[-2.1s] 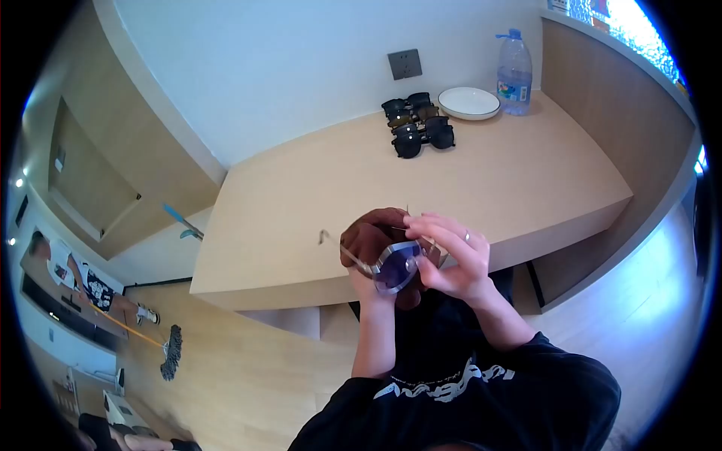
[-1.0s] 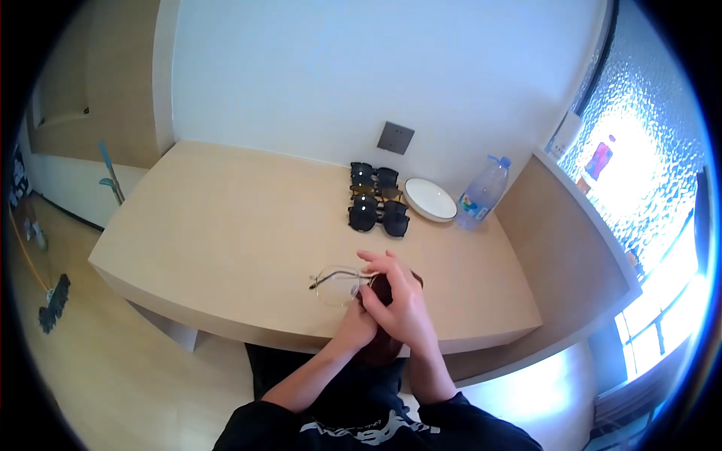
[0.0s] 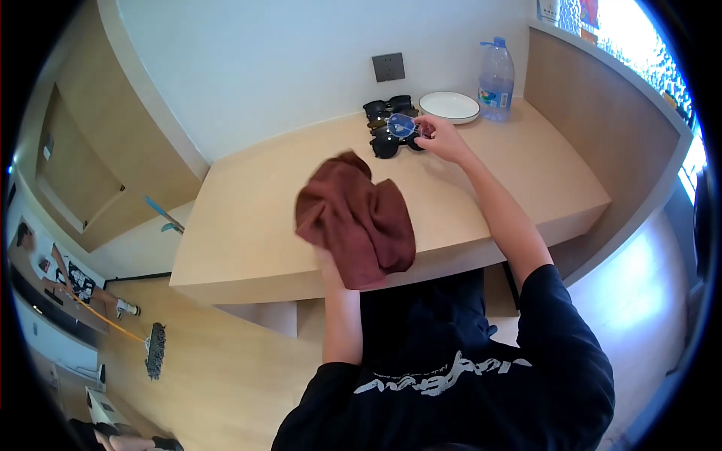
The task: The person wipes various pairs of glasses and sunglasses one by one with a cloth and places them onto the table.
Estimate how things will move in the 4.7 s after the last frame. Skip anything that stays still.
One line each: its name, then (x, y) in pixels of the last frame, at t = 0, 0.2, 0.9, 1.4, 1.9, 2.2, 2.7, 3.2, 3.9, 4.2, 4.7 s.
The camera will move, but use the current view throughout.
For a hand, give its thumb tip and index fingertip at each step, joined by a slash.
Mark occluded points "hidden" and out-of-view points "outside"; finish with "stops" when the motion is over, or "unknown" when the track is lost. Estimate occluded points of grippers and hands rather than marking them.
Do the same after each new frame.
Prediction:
thin metal-framed eyeglasses: (415, 127) (409, 139) (401, 154) (405, 156) (405, 156) (405, 156) (401, 154) (397, 166) (396, 224) (409, 237) (425, 256)
reddish-brown cleaning cloth: (354, 220) (335, 212) (366, 233) (332, 233) (344, 229) (359, 221) (357, 232) (362, 240) (337, 239) (336, 248) (340, 256)
left hand: (308, 209)/(334, 195) (358, 215)/(347, 205) (377, 225)/(346, 204) (336, 225)/(337, 207) (324, 234)/(339, 215) (338, 218)/(349, 210) (370, 214)/(372, 208) (384, 228)/(382, 220) (359, 213)/(359, 206) (361, 218)/(360, 214) (363, 227)/(359, 230)
right hand: (416, 142)/(413, 122) (410, 148)/(408, 126) (403, 160)/(398, 134) (344, 278)/(346, 246) (353, 254)/(358, 242) (304, 254)/(314, 250) (411, 156)/(400, 132) (408, 167)/(394, 145) (401, 232)/(397, 206) (412, 247)/(406, 224) (430, 256)/(425, 247)

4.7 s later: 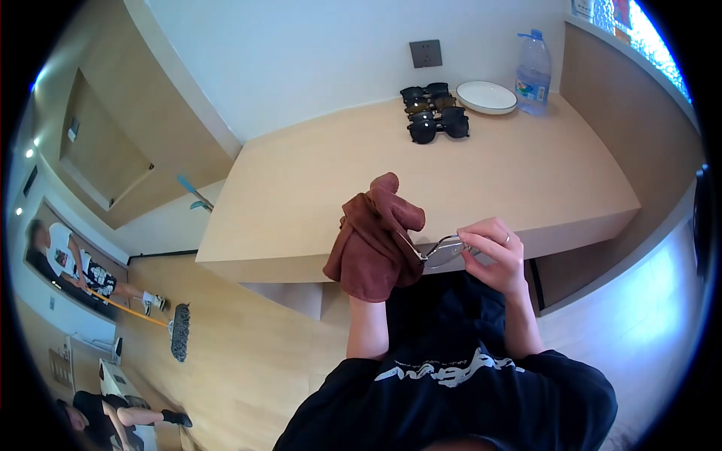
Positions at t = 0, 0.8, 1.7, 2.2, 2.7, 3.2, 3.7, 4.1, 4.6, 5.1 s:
thin metal-framed eyeglasses: (460, 246) (438, 225) (415, 219) (423, 217) (423, 222) (421, 212) (396, 203) (401, 202) (407, 205) (401, 202)
reddish-brown cleaning cloth: (375, 240) (385, 243) (379, 244) (384, 246) (384, 245) (395, 245) (376, 243) (383, 243) (386, 248) (390, 246)
left hand: (400, 211)/(395, 215) (424, 216)/(417, 217) (412, 214)/(395, 214) (424, 220)/(402, 211) (424, 218)/(407, 206) (423, 217)/(407, 204) (411, 215)/(398, 197) (416, 214)/(410, 199) (423, 236)/(421, 211) (422, 228)/(411, 199)
right hand: (465, 246)/(461, 236) (450, 208)/(432, 215) (429, 196)/(418, 206) (430, 195)/(421, 203) (440, 175)/(424, 178) (444, 169)/(432, 167) (404, 221)/(408, 183) (420, 219)/(418, 184) (423, 224)/(425, 191) (423, 224)/(427, 186)

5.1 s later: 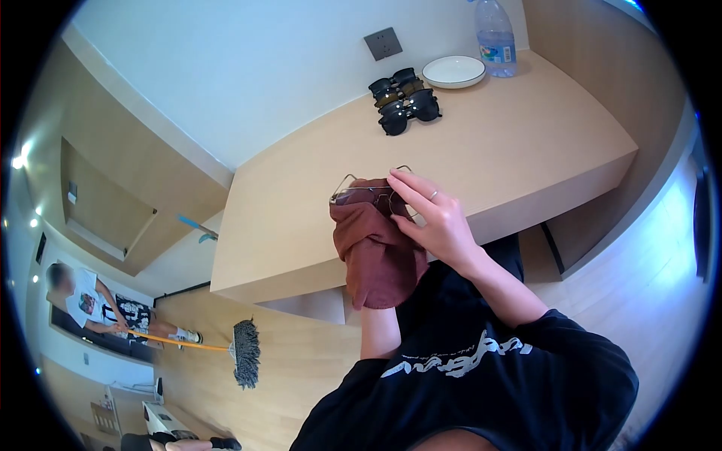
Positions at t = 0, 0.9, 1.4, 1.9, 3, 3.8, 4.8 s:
thin metal-framed eyeglasses: (377, 197) (350, 213) (349, 248) (362, 179) (332, 211) (366, 200) (336, 201)
reddish-brown cleaning cloth: (378, 241) hidden hidden (383, 251) (358, 255) (356, 240) (364, 250)
right hand: (400, 215)/(391, 178) (370, 222)/(361, 191) (366, 250)/(353, 227) (369, 198)/(373, 171) (339, 210)/(334, 202) (378, 198)/(377, 178) (346, 207)/(328, 182)

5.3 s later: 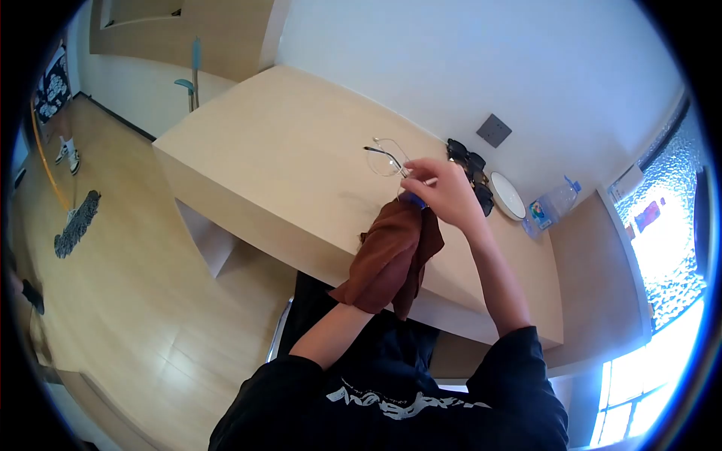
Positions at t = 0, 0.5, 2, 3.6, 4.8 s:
thin metal-framed eyeglasses: (404, 171) (415, 127) stops
reddish-brown cleaning cloth: (391, 254) (388, 250) (403, 244) (421, 290) (373, 246)
large black sunglasses: (477, 192) (477, 192) (477, 192) (472, 264) (419, 288)
left hand: (439, 253)/(429, 219) (428, 264)/(418, 229) (438, 238)/(426, 217) (458, 271)/(459, 255) (382, 200)/(403, 221)
right hand: (404, 181)/(406, 164) (413, 123)/(414, 123) (440, 128)/(450, 121) (475, 276)/(478, 262) (407, 299)/(412, 284)

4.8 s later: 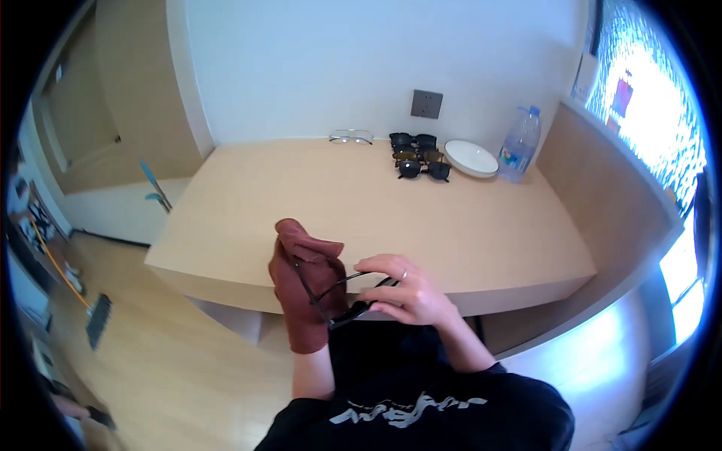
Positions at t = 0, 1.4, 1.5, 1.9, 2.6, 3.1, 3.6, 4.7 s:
reddish-brown cleaning cloth: (305, 282) (377, 286) (376, 284) (376, 262) (362, 257) (355, 258) (362, 292) (380, 300)
large black sunglasses: (363, 302) (416, 249) (417, 252) (393, 295) (351, 300) (348, 291) (369, 266) (408, 241)
left hand: (294, 241)/(324, 249) (371, 228)/(395, 223) (374, 226)/(390, 225) (417, 266)/(408, 246) (371, 239)/(372, 235) (385, 240)/(373, 231) (381, 247)/(368, 234) (400, 264)/(403, 249)
right hand: (368, 313)/(369, 297) (416, 248)/(424, 247) (417, 251)/(426, 250) (398, 296)/(411, 290) (360, 303)/(371, 297) (351, 299)/(359, 293) (370, 272)/(375, 269) (411, 245)/(420, 244)

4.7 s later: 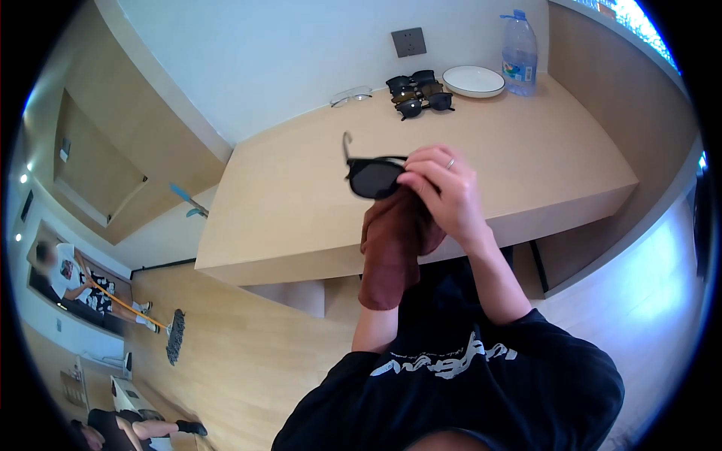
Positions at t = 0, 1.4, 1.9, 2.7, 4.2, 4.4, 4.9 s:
reddish-brown cleaning cloth: (394, 242) (392, 238) (397, 235) (373, 249) (354, 232) (343, 234) (374, 229)
large black sunglasses: (404, 176) (388, 187) (381, 192) (343, 186) (413, 175) (390, 183) (347, 145)
left hand: (404, 202)/(406, 186) (407, 221)/(399, 219) (423, 211)/(419, 210) (402, 221)/(401, 220) (373, 193)/(374, 187) (350, 193)/(358, 188) (349, 194)/(359, 186)
right hand: (398, 179)/(408, 175) (426, 209)/(412, 159) (431, 208)/(401, 168) (345, 191)/(344, 178) (405, 180)/(402, 148) (384, 189)/(376, 172) (344, 149)/(341, 132)

